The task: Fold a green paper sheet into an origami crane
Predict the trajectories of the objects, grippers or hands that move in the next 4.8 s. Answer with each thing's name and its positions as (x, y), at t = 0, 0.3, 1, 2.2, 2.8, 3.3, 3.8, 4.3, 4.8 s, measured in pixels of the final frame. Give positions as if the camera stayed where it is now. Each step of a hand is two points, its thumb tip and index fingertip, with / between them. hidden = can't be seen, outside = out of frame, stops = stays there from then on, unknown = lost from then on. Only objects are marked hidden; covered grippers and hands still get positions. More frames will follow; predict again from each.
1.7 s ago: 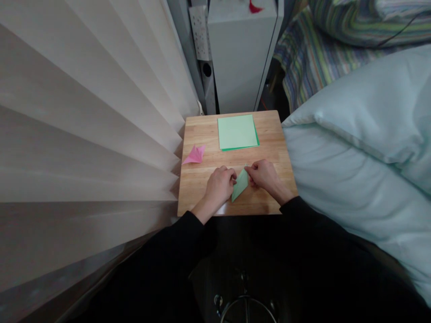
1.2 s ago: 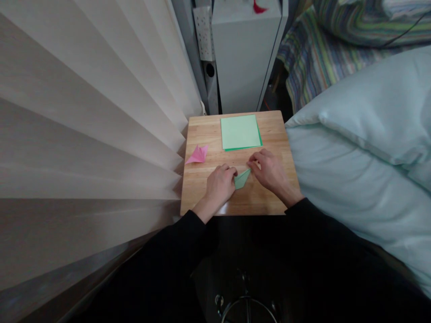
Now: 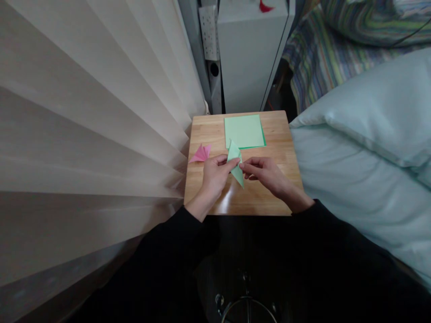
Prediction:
right hand: (239, 166)/(242, 171) (238, 169)/(242, 174) (237, 171)/(245, 176) (234, 177)/(239, 179) (242, 171)/(248, 176) (241, 174)/(246, 180) (240, 176)/(247, 182) (238, 176)/(244, 182) (258, 155)/(263, 158)

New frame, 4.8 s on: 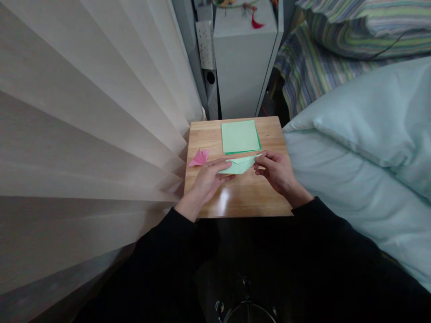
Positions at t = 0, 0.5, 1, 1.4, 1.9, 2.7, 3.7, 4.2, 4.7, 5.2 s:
folded light green origami paper: (238, 166) (238, 184) (239, 189) (242, 194) (244, 194) (243, 189) (244, 192) (245, 192) (248, 197) (246, 193)
left hand: (232, 161)/(234, 162) (245, 172)/(242, 170) (249, 172)/(246, 173) (253, 173)/(252, 178) (255, 174)/(248, 174) (254, 175)/(245, 172) (256, 173)/(253, 178) (258, 173)/(253, 180) (260, 178)/(257, 183) (257, 175)/(253, 179)
right hand: (254, 158)/(259, 162) (243, 168)/(250, 170) (246, 170)/(252, 172) (248, 170)/(253, 173) (251, 168)/(254, 174) (248, 169)/(254, 172) (249, 169)/(253, 174) (248, 169)/(254, 175) (253, 164)/(260, 180) (246, 172)/(253, 175)

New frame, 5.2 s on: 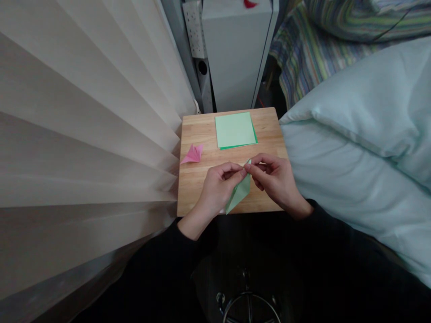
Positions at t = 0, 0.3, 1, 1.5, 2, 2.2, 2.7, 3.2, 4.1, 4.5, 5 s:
folded light green origami paper: (240, 189) (240, 188) (241, 181) (242, 179) (244, 174) (246, 174) (247, 175) (244, 175) (231, 167) (229, 168) (227, 171)
left hand: (252, 170)/(248, 175) (249, 171)/(246, 174) (246, 171)/(243, 168) (247, 172)/(241, 170) (245, 171)/(241, 168) (246, 171)/(242, 168) (247, 171)/(243, 173) (240, 169)/(240, 173) (245, 166)/(236, 166) (242, 163)/(236, 166) (234, 157)/(229, 163)
right hand: (240, 168)/(248, 170) (243, 166)/(249, 169) (247, 161)/(254, 168) (253, 155)/(256, 169) (249, 160)/(258, 155) (240, 168)/(245, 162) (243, 168)/(248, 170) (254, 154)/(255, 170) (239, 171)/(241, 175) (238, 173)/(241, 178) (234, 175)/(237, 181)

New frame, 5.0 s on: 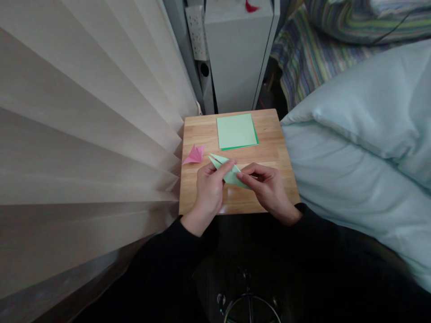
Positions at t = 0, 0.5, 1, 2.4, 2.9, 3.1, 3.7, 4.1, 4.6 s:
folded light green origami paper: (229, 171) (227, 166) (221, 162) (215, 167) (215, 166) (214, 166) (218, 161) (221, 161) (224, 166)
left hand: (235, 158)/(231, 163) (236, 161)/(231, 162) (238, 162)/(232, 163) (246, 165)/(235, 164) (246, 166)/(235, 164) (246, 167)/(236, 165) (242, 163)/(233, 165) (241, 165)/(233, 168) (233, 160)/(229, 162)
right hand: (235, 175)/(239, 181) (239, 170)/(240, 177) (239, 171)/(239, 179) (248, 167)/(248, 174) (247, 170)/(248, 175) (245, 171)/(248, 177) (243, 172)/(246, 177) (236, 176)/(238, 181) (232, 180)/(234, 190)

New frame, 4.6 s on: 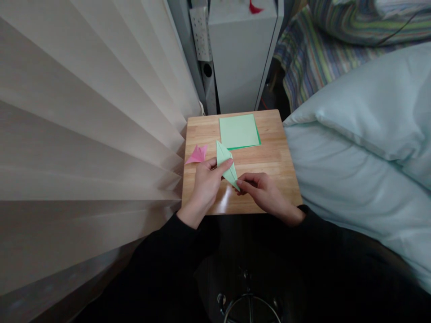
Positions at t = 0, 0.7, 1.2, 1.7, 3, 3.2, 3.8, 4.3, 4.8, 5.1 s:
folded light green origami paper: (227, 166) (235, 173) (242, 167) (241, 184) (242, 191) (246, 192) (246, 184) (245, 188) (244, 187) (243, 192)
left hand: (236, 160)/(231, 163) (244, 169)/(239, 173) (236, 163)/(233, 165) (248, 172)/(247, 169) (248, 175)/(249, 178) (249, 176)/(250, 179) (247, 166)/(242, 166) (242, 164)/(243, 168) (248, 169)/(244, 170) (243, 168)/(241, 176)
right hand: (235, 180)/(236, 190) (236, 174)/(239, 184) (254, 160)/(261, 166) (246, 170)/(253, 172) (247, 170)/(252, 173) (256, 161)/(257, 170) (245, 171)/(247, 177) (240, 178)/(242, 180) (239, 178)/(247, 187) (238, 182)/(250, 191)

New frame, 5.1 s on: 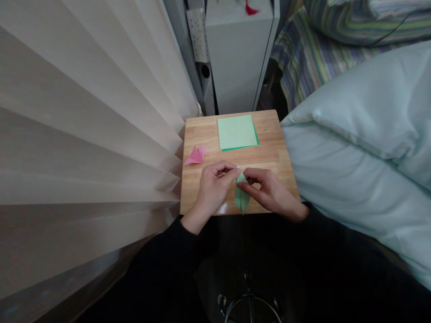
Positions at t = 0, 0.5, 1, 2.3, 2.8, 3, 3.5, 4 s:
folded light green origami paper: (242, 192) (241, 175) (234, 174) (237, 158) (239, 158) (238, 158) (240, 161) (252, 183)
left hand: (241, 169)/(240, 176) (240, 164)/(238, 167) (237, 165)/(238, 173) (241, 163)/(239, 160) (241, 160)/(237, 163) (241, 161)/(235, 165) (233, 159)/(211, 140) (252, 178)/(242, 169)
right hand: (236, 183)/(248, 191) (240, 173)/(241, 176) (241, 173)/(245, 168) (247, 170)/(247, 158) (247, 167)/(255, 170) (247, 167)/(255, 170) (248, 167)/(259, 163) (249, 169)/(260, 158)

